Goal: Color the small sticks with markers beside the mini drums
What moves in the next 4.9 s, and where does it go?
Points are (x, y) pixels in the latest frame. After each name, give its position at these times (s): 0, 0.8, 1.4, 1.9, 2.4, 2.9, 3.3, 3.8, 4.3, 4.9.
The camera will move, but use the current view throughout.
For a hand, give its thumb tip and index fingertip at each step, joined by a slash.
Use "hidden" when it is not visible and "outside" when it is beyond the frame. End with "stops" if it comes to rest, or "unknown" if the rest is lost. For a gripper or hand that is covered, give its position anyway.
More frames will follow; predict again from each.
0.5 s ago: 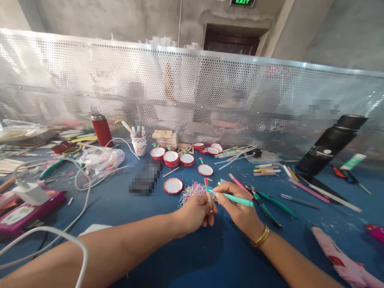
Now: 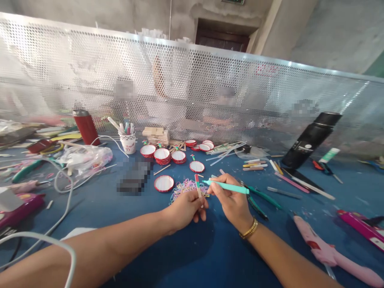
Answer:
mint green marker: (226, 186) (221, 193) (219, 192) (220, 192) (220, 193) (220, 192) (221, 191) (219, 193) stops
right hand: (214, 184)/(212, 185) (213, 187)/(216, 195) (211, 186)/(213, 193) (211, 186)/(213, 193) (211, 187)/(213, 194) (211, 186)/(214, 193) (214, 185)/(216, 193) (211, 188)/(214, 195) (210, 189)/(212, 195) (210, 188)/(212, 191)

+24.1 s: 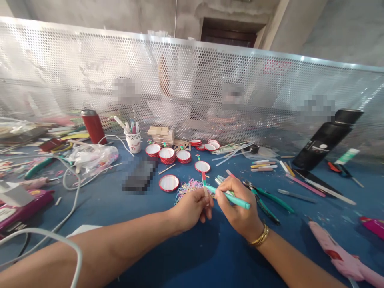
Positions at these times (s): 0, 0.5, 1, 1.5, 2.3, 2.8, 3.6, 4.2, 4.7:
left hand: (213, 195)/(212, 206) (212, 195)/(213, 206) (212, 195)/(212, 205) (211, 195)/(212, 205) (209, 198)/(211, 207) (211, 198)/(212, 207) (211, 204)/(213, 209) (215, 203)/(212, 209) (212, 204)/(212, 210)

